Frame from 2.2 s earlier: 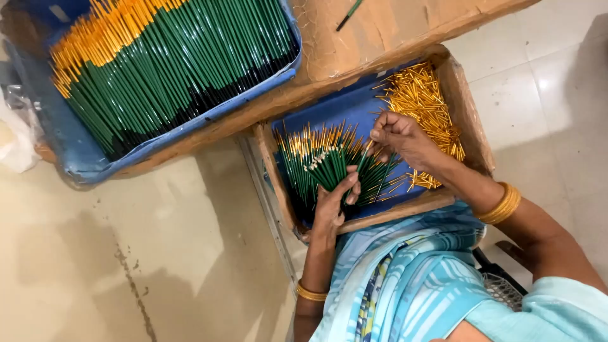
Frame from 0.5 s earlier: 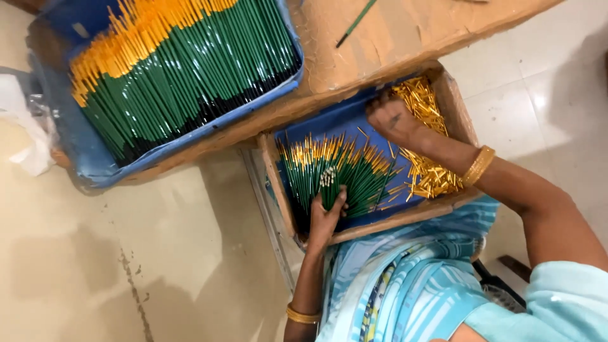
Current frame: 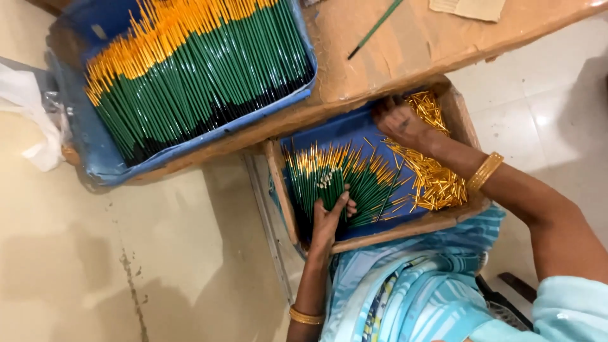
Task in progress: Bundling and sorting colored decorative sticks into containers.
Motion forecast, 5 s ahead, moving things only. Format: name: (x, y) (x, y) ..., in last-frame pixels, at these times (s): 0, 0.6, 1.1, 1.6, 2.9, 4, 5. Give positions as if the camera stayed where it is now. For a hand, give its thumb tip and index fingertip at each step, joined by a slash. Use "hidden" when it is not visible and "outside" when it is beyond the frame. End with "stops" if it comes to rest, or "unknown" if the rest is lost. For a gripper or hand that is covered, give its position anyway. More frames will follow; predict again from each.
left hand: (346, 194)/(348, 186) (356, 194)/(357, 187) (347, 198)/(343, 199) (346, 197)/(346, 187) (345, 201)/(345, 195) (360, 195)/(360, 189) (349, 194)/(352, 185)
right hand: (385, 122)/(383, 115) (375, 157)/(373, 161) (367, 158)/(373, 138) (367, 149)/(367, 151) (394, 169)/(395, 161) (378, 164)/(381, 166) (376, 145)/(374, 149)

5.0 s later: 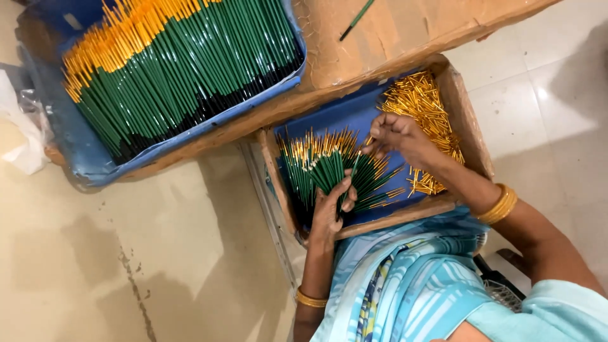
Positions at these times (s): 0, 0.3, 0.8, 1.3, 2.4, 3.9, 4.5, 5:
bundle of green sticks: (328, 172) (333, 177) (324, 187) (332, 173) (318, 185) (325, 180) (356, 194) (320, 185)
left hand: (347, 180)/(351, 171) (356, 181)/(356, 174) (337, 190)/(338, 185) (352, 180)/(354, 171) (337, 188)/(335, 178) (345, 188)/(347, 179) (352, 203)/(351, 187) (340, 189)/(338, 179)
right hand: (376, 130)/(374, 133) (370, 145)/(372, 148) (384, 117)/(384, 111) (376, 136)/(374, 139) (369, 134)/(372, 134) (369, 142)/(369, 146) (367, 160)/(371, 167) (373, 126)/(379, 119)

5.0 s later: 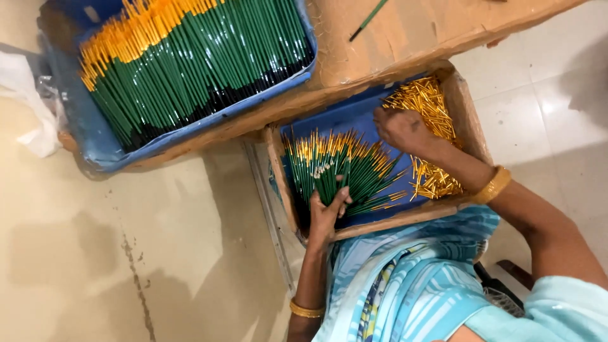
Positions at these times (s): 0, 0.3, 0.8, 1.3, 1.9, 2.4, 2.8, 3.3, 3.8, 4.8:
bundle of green sticks: (326, 184) (331, 174) (336, 175) (346, 190) (336, 173) (346, 177) (329, 185) (335, 176) (357, 189) hidden
left hand: (345, 189)/(344, 179) (351, 181)/(355, 173) (355, 183)/(362, 178) (348, 190)/(342, 180) (355, 181)/(357, 170) (365, 180)/(366, 175) (343, 191)/(339, 187) (357, 182)/(363, 173) (359, 195)/(355, 179) unknown
right hand: (379, 126)/(385, 120) (377, 136)/(377, 139) (383, 136)/(382, 141) (386, 132)/(381, 131) (384, 119)/(388, 115) (376, 145)/(378, 147) (386, 117)/(387, 108) (384, 135)/(381, 141) (373, 147)/(375, 154) (445, 135)/(450, 128)

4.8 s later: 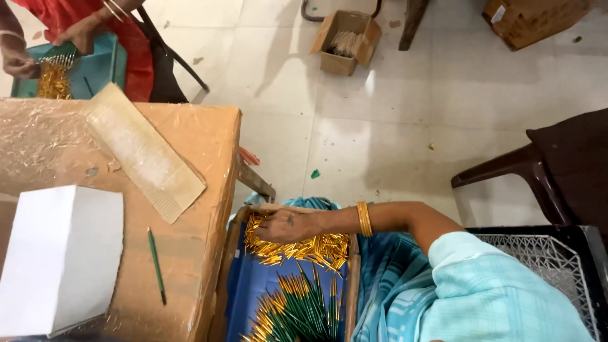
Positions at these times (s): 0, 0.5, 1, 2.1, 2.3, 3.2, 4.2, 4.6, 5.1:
bundle of green sticks: hidden hidden outside outside outside outside (266, 340) (276, 337) (275, 333)
gold metal tip: hidden hidden hidden (236, 270) (233, 275) hidden hidden hidden (270, 272)
right hand: (270, 238)/(265, 234) (260, 241)/(261, 234) (245, 243)/(242, 237) (238, 262)/(235, 274) (230, 264)/(236, 281) (269, 254)/(268, 258) (272, 219)/(273, 221) (280, 248)/(278, 249) (269, 271)/(268, 271)

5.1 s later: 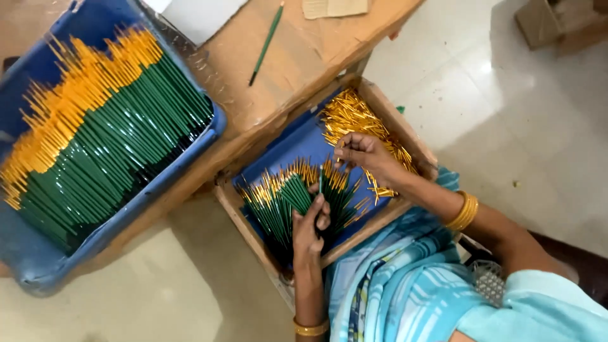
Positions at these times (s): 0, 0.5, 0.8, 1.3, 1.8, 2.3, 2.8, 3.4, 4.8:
bundle of green sticks: (297, 196) (304, 205) (317, 209) (306, 205) (313, 202) (309, 199) (321, 198) (297, 200) (310, 199)
gold metal tip: (340, 152) (332, 173) hidden hidden hidden hidden hidden hidden hidden
left hand: (322, 199)/(316, 187) (326, 207)/(330, 196) (334, 205)/(331, 197) (317, 211)/(319, 203) (320, 211)/(320, 203) (327, 202)/(332, 193) (319, 206)/(311, 194) (313, 198)/(311, 188) (328, 203)/(327, 194)
right hand: (341, 151)/(339, 150) (335, 160)/(335, 163) (332, 172)/(335, 176) (332, 127)/(331, 127) (335, 128)/(326, 123) (340, 154)/(338, 157) (326, 152)/(326, 149) (328, 125)/(327, 124) (337, 165)/(339, 170)

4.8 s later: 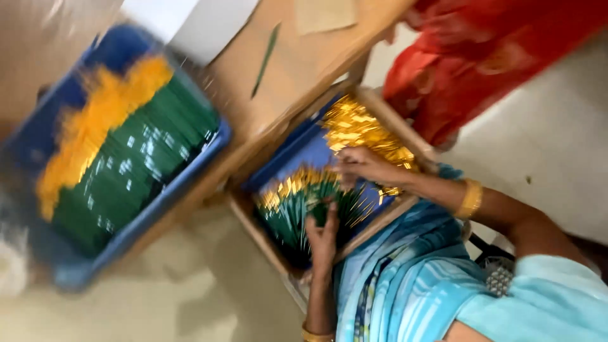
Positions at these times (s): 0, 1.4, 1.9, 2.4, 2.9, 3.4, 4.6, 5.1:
bundle of green sticks: (317, 207) (327, 214) (298, 202) (300, 213) (309, 216) (326, 219) (331, 222) (331, 226)
left hand: (335, 209)/(333, 200) (331, 220)/(330, 211) (316, 195)/(317, 187) (317, 208)/(317, 199) (328, 213)/(329, 201) (342, 211)/(341, 204) (343, 207)/(340, 198) (337, 207)/(334, 200)
right hand: (338, 171)/(341, 175) (344, 137)/(348, 140) (335, 144)/(335, 142) (330, 157)/(331, 158) (335, 164)/(336, 166) (338, 178)/(340, 178) (339, 183)/(336, 184) (335, 189)/(336, 188)

